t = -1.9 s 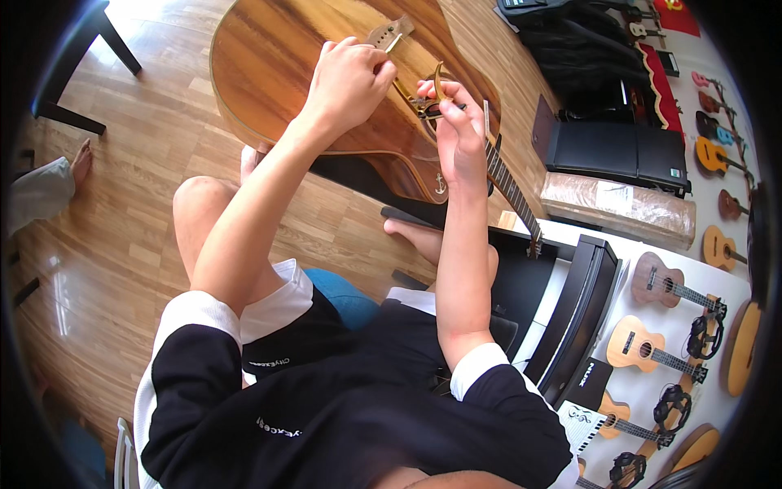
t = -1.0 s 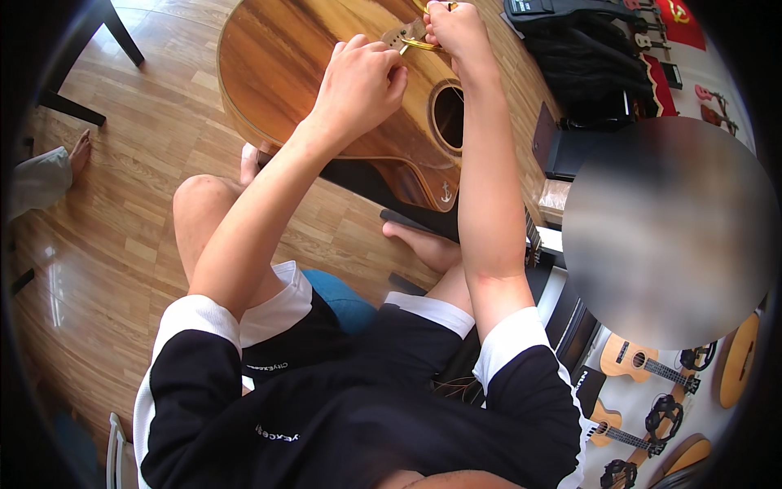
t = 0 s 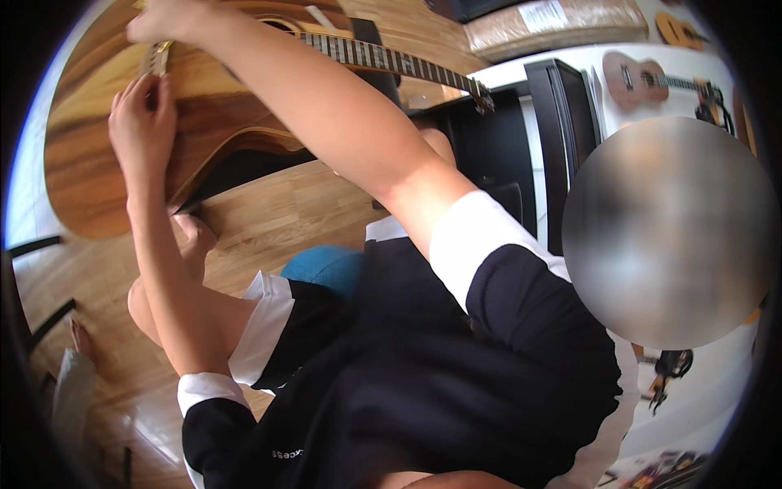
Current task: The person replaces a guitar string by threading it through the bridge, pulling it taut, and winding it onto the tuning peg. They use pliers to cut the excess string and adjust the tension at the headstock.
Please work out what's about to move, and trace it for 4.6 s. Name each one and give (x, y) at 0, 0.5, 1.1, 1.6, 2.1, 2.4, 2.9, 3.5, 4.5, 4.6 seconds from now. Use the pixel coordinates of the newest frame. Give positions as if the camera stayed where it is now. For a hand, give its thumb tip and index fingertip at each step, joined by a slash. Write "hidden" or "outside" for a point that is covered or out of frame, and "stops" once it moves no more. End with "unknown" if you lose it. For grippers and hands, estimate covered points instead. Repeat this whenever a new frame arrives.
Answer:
wooden acoustic guitar: (214, 76) (214, 76) (214, 76) (214, 76) (256, 60) (316, 43) (379, 42) stops
gold capo with pin puller: (161, 46) (308, 49) (360, 110) (367, 117) (373, 124) stops
left hand: (163, 77)/(157, 80) (157, 77)/(149, 81) (169, 73)/(163, 86) (151, 80)/(145, 86) (125, 93)/(120, 106) (108, 101)/(103, 117) (456, 61)/(443, 59) (457, 81)/(446, 85) stops
right hand: (127, 21)/(145, 20) (303, 42)/(297, 44) (364, 118)/(363, 111) (372, 126)/(385, 107) (487, 108)/(466, 90) (478, 97)/(463, 78) (473, 100)/(460, 79) (471, 100)/(466, 82) stops

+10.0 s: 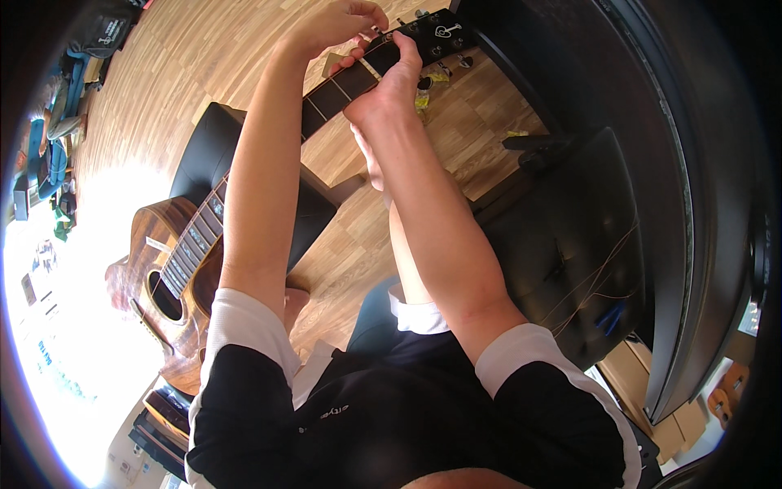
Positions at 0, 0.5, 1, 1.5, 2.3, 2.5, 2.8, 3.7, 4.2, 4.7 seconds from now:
left hand: (382, 18)/(379, 28) (377, 24)/(379, 33) (364, 35)/(378, 34) (372, 30)/(377, 31) (367, 18)/(373, 25) (378, 30)/(381, 33) (382, 25)/(382, 34) (366, 31)/(379, 32) stops

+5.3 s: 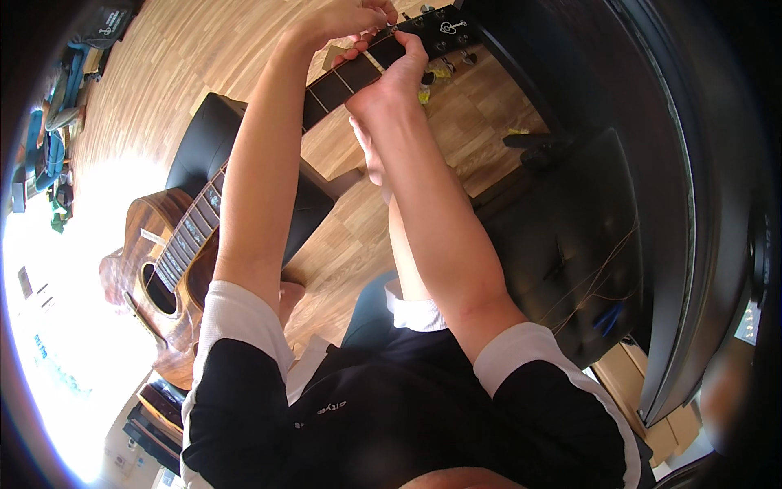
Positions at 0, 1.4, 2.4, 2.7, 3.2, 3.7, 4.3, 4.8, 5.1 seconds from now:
left hand: (378, 24)/(389, 24) (396, 16)/(395, 21) (392, 18)/(389, 27) (388, 15)/(386, 25) (391, 22)/(381, 35) (384, 27)/(388, 29) (384, 22)/(385, 30) (385, 18)/(388, 25) (389, 16)/(392, 19)

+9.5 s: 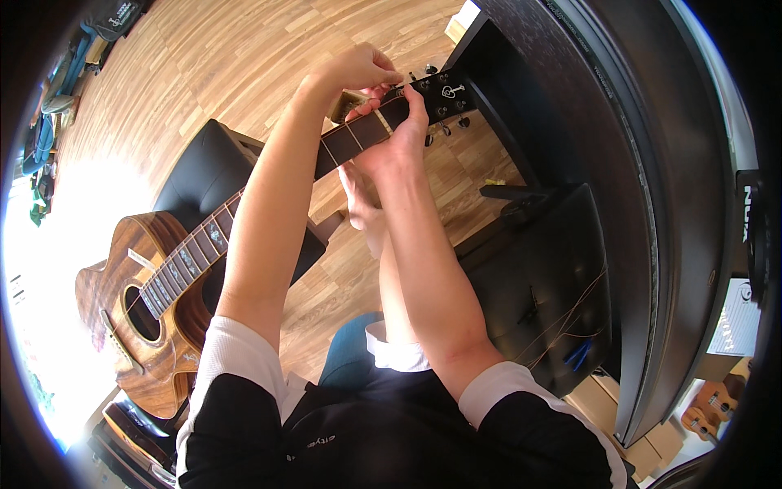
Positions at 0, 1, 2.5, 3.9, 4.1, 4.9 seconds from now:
wooden acoustic guitar: (143, 313) (157, 281) (147, 349) stops
gold capo with pin puller: hidden hidden (121, 353) (107, 295) (109, 298) (117, 309)
left hand: (394, 81)/(393, 83) (187, 361)/(184, 356) (129, 361)/(119, 365) (130, 358)/(121, 363) unknown
right hand: (409, 87)/(386, 89) (373, 79)/(357, 88) (99, 354)/(99, 340) (95, 299)/(101, 304) (94, 301)/(102, 303) (92, 304)/(106, 309)

